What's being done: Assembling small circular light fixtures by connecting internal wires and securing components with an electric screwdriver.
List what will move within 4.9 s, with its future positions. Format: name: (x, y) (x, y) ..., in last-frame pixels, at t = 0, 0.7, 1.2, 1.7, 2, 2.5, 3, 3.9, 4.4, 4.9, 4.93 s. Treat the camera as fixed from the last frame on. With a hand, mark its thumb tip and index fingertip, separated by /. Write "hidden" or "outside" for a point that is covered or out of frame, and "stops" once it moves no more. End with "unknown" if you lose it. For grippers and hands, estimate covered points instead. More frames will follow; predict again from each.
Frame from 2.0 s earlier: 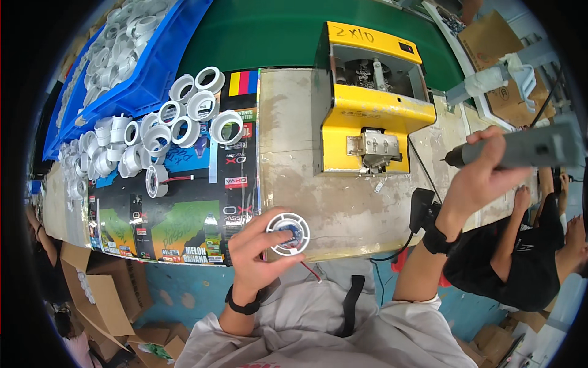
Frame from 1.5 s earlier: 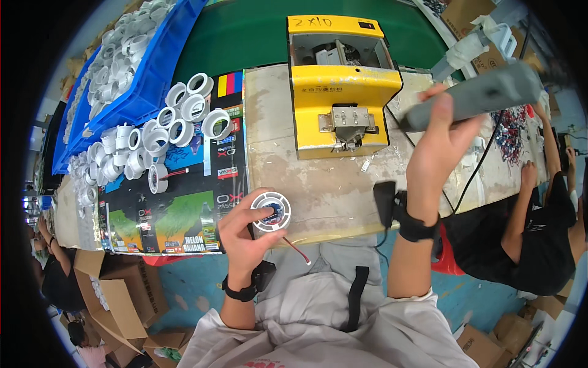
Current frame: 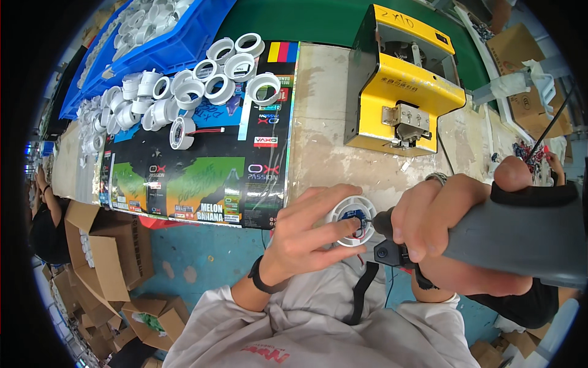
grey electric screwdriver: (496, 235) (515, 228) (542, 184) (542, 184) (542, 184) (542, 184) (542, 184) (542, 184) (542, 184) (519, 137) (522, 137)
white round fixture with circuit board: (354, 221) (320, 189) (177, 148) (183, 145) stops
white round fixture with circuit board: hidden (500, 179) (500, 179) (500, 179) (500, 179) (375, 232) (363, 245) (368, 269) (369, 268) (367, 255) (367, 255)
left hand: (361, 248)/(354, 220) (326, 219)/(315, 198) (187, 159)/(170, 148) (317, 228)/(313, 213) (367, 263)/(378, 243) (392, 261)/(368, 201) (371, 266)/(374, 207) (376, 287)/(386, 234) (373, 282)/(376, 263) (371, 280)/(365, 252) (370, 279)/(364, 252)
right hand: (544, 293)/(523, 149) (530, 298)/(528, 176) (520, 216)/(534, 187) (499, 193)/(510, 182) (499, 217)/(509, 207) (392, 253)/(397, 238) (400, 261)/(393, 248) (373, 270)/(378, 258) (369, 276)/(378, 254) (518, 179)/(542, 145) (521, 165)/(533, 126)

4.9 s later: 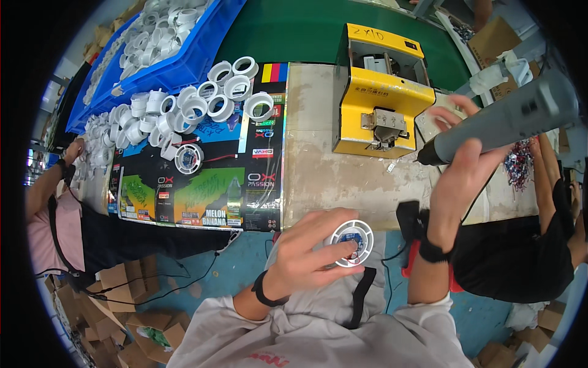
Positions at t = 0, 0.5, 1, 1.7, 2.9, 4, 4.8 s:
grey electric screwdriver: (498, 124) (466, 106) (479, 222) (475, 222) (519, 161) stops
white round fixture with circuit board: (351, 243) (330, 227) (341, 221) (346, 227) (199, 144) stops
left hand: (360, 271)/(351, 243) (342, 253)/(329, 225) (353, 250)/(340, 219) (356, 255)/(346, 229) (290, 196)/(288, 187) (297, 197)/(292, 191) (303, 197)/(300, 189)
right hand: (478, 140)/(499, 108) (470, 124)/(437, 73) (525, 256)/(482, 106) (501, 263)/(462, 170) (433, 198)/(456, 190) (378, 206)/(374, 201) (385, 195)/(384, 191)

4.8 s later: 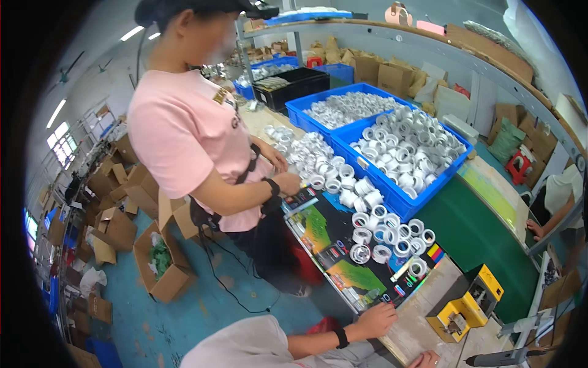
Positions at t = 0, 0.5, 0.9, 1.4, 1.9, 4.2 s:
white round spoked fixture: hidden hidden hidden hidden (414, 301) outside
left hand: (390, 323)/(394, 318) (390, 320)/(391, 317) (390, 323)/(392, 319) (389, 323)/(391, 318) (401, 310)/(404, 311) (372, 311)/(377, 312)
right hand: (423, 355)/(424, 353) (421, 356)/(422, 353) (424, 357)/(425, 353) (423, 356)/(424, 352) (421, 360)/(423, 356) outside

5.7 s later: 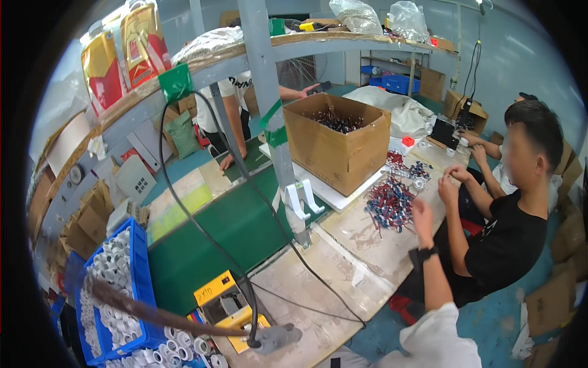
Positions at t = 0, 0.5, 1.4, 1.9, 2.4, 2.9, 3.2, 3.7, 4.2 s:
white round fixture with red wire: (214, 364) (214, 364) (214, 364) (214, 364) (214, 364) (215, 364) outside outside outside
left hand: outside outside outside outside outside outside/(215, 358) outside outside outside
right hand: (413, 209)/(412, 203) (357, 357)/(352, 361) outside outside outside outside outside outside outside

